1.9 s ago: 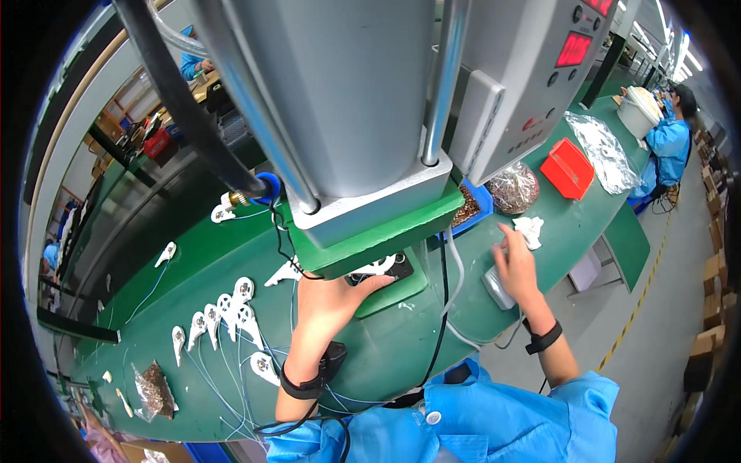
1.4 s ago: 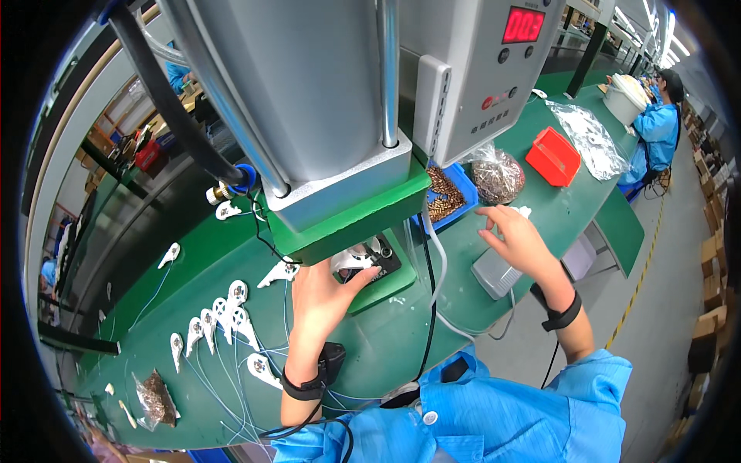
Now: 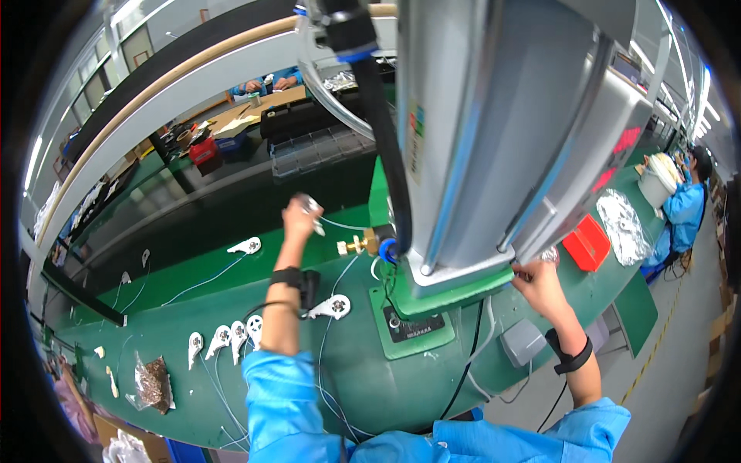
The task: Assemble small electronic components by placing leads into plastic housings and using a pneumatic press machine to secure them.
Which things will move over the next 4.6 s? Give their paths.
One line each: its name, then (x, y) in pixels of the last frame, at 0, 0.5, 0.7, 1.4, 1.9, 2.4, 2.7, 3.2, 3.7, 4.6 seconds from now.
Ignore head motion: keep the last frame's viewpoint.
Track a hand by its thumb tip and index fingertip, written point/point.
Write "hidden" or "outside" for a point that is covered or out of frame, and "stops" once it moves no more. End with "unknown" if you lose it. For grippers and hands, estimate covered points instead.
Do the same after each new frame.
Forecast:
white plastic housing with blue lead: (310, 210) (386, 317) (434, 316) (431, 313) (428, 316) (429, 317) (424, 316) (423, 316) (395, 266) (351, 188)
white plastic housing with blue lead: hidden hidden hidden hidden hidden hidden hidden hidden (317, 187) (418, 315)
left hand: (318, 213)/(302, 197) (386, 318)/(371, 279) (431, 319)/(420, 289) (432, 319)/(418, 289) (427, 321)/(414, 294) (408, 324)/(403, 305) (399, 320)/(396, 309) (390, 312)/(391, 300) (327, 198)/(311, 180) (427, 325)/(415, 288)
right hand: (513, 280)/(511, 270) (484, 297)/(476, 289) (463, 304)/(456, 296) (434, 300)/(429, 274) (425, 303)/(420, 287) (516, 320)/(523, 298) (511, 307)/(513, 291) (467, 283)/(469, 275) (493, 282)/(492, 272) (468, 293)/(461, 287)

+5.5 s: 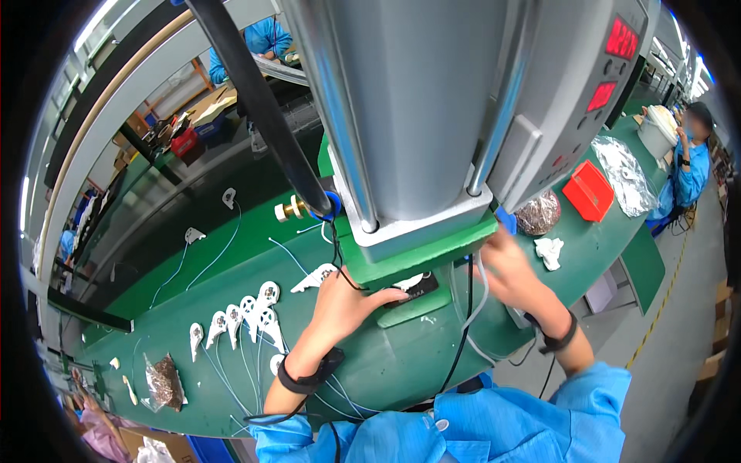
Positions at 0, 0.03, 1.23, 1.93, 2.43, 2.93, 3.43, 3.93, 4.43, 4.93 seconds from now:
white plastic housing with blue lead: (406, 282) (407, 283) (287, 229) hidden hidden hidden hidden hidden hidden hidden
white plastic housing with blue lead: (228, 197) (228, 197) (228, 197) (276, 169) (281, 224) (395, 295) (426, 279) (417, 278) (412, 282) (411, 281)
left hand: (399, 293)/(385, 266) (395, 293)/(382, 268) (262, 235)/(272, 231) (290, 181)/(278, 175) (275, 253)/(277, 239) (367, 281)/(363, 263) (404, 286)/(389, 266) (403, 286)/(393, 264) (406, 286)/(388, 270) (395, 283)/(392, 278)
right hand: (472, 267)/(467, 238) (492, 264)/(491, 232) (487, 229)/(485, 217) (461, 227)/(449, 211) (464, 230)/(457, 222) (473, 222)/(473, 217) (453, 246)/(446, 238) (416, 263)/(410, 243) (414, 266)/(409, 246) (528, 271)/(536, 248)

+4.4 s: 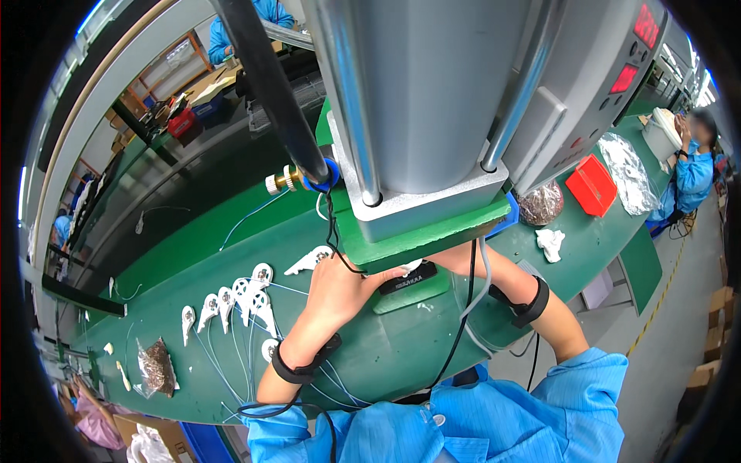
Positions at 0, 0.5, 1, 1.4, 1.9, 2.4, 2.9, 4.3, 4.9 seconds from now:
white plastic housing with blue lead: (409, 267) (408, 267) (395, 269) (405, 264) (404, 262) (377, 274) (348, 285) hidden (306, 314)
left hand: (400, 273)/(383, 255) (389, 269)/(386, 263) (372, 267)/(376, 245) (383, 267)/(379, 264) (387, 263)/(375, 266) (317, 266)/(316, 261) (319, 299)/(312, 267) (355, 239)/(362, 227) (295, 306)/(291, 298)
right hand: (409, 251)/(404, 231) (526, 260)/(535, 237) (509, 267)/(513, 244) (527, 247)/(532, 228) (508, 273)/(507, 253) (693, 346)/(701, 321) (562, 238)/(563, 218) (515, 237)/(514, 225) (511, 155)/(511, 146)

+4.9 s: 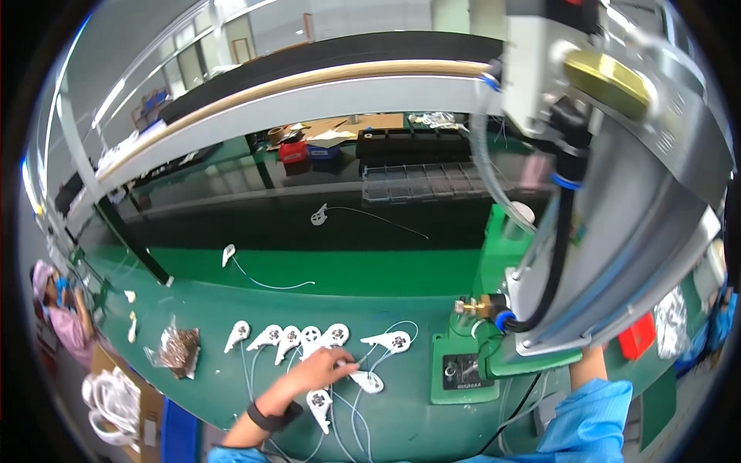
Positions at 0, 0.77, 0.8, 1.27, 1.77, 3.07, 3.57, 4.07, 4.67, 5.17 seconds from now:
white plastic housing with blue lead: (320, 214) (338, 213) (339, 214) (313, 271) (250, 389) (203, 361) stops
white plastic housing with blue lead: hidden hidden hidden hidden outside hidden hidden hidden (224, 374) (224, 374)
white plastic housing with blue lead: (228, 253) (228, 253) (228, 253) (228, 253) (228, 253) (228, 253) (303, 237) outside outside outside
left hand: (356, 369)/(352, 361) (351, 226)/(348, 209) (352, 228)/(349, 212) (307, 266)/(322, 264) (249, 377)/(259, 376) (292, 261)/(276, 246) (302, 231)/(300, 226) outside (566, 457)/(577, 428) (566, 459)/(573, 438)
right hand: (575, 293)/(577, 284) (607, 251)/(609, 245) (612, 247)/(614, 241) (698, 283)/(696, 274) unknown

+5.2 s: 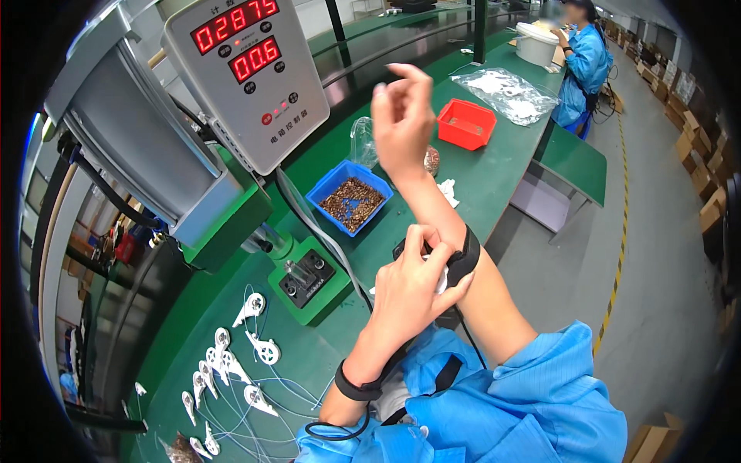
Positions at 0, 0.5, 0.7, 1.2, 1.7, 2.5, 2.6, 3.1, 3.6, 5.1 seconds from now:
white plastic housing with blue lead: (440, 279) (450, 277) (461, 283) (463, 269) (273, 309) (286, 276) (289, 275) (299, 274) (305, 279) (305, 271)
left hand: (467, 279)/(447, 256) (475, 278)/(455, 259) (483, 283)/(463, 263) (481, 267)/(456, 251) (292, 317)/(276, 290) (302, 280)/(276, 258) (303, 281)/(279, 257) (303, 281)/(285, 257) (281, 289)/(277, 281) (282, 283)/(279, 268)
right hand: (382, 91)/(394, 72) (372, 120)/(383, 91) (418, 124)/(406, 128) (378, 142)/(382, 119) (374, 214)/(376, 205) (358, 197)/(356, 193) (361, 202)/(358, 198) (308, 253)/(305, 247) (294, 263)/(296, 255) (423, 218)/(423, 199)

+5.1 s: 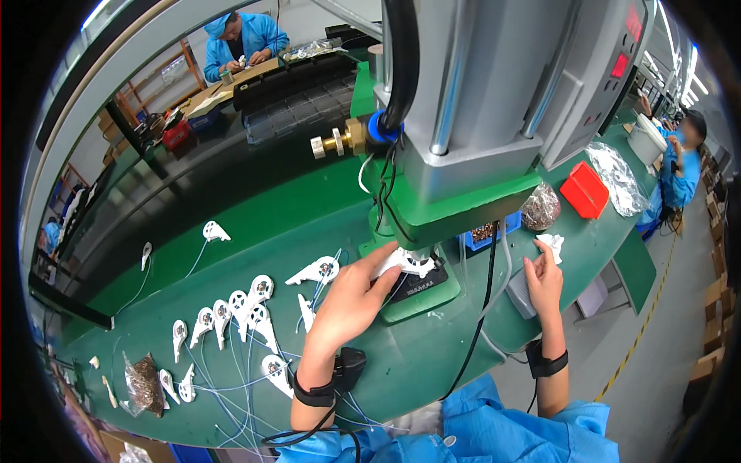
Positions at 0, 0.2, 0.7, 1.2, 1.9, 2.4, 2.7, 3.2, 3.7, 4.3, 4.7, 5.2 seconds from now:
white plastic housing with blue lead: (408, 263) (416, 262) (293, 262) (302, 160) hidden hidden hidden hidden hidden hidden hidden hidden
white plastic housing with blue lead: (214, 231) (214, 231) (214, 231) (245, 216) (528, 257) (504, 236) (472, 236) (454, 234) (435, 242) (408, 255) (412, 250) (307, 148)
left hand: (396, 270)/(392, 249) (392, 258)/(392, 250) (272, 251)/(274, 256) (253, 223)/(240, 215) (370, 254)/(370, 245) (420, 268)/(402, 247) (422, 278)/(401, 249) (430, 272)/(404, 254) (401, 280)/(388, 265) (395, 279)/(388, 256) (391, 269)/(390, 252) (300, 170)/(297, 162)
right hand: (529, 261)/(537, 243) (529, 262)/(535, 246) (528, 265)/(530, 254) (505, 253)/(503, 233) (474, 204)/(474, 199) (486, 235)/(474, 224) (426, 250)/(418, 237) (422, 253)/(412, 240) (538, 255)/(541, 221) (515, 267)/(513, 237) (488, 216)/(485, 213) (478, 227)/(470, 201)

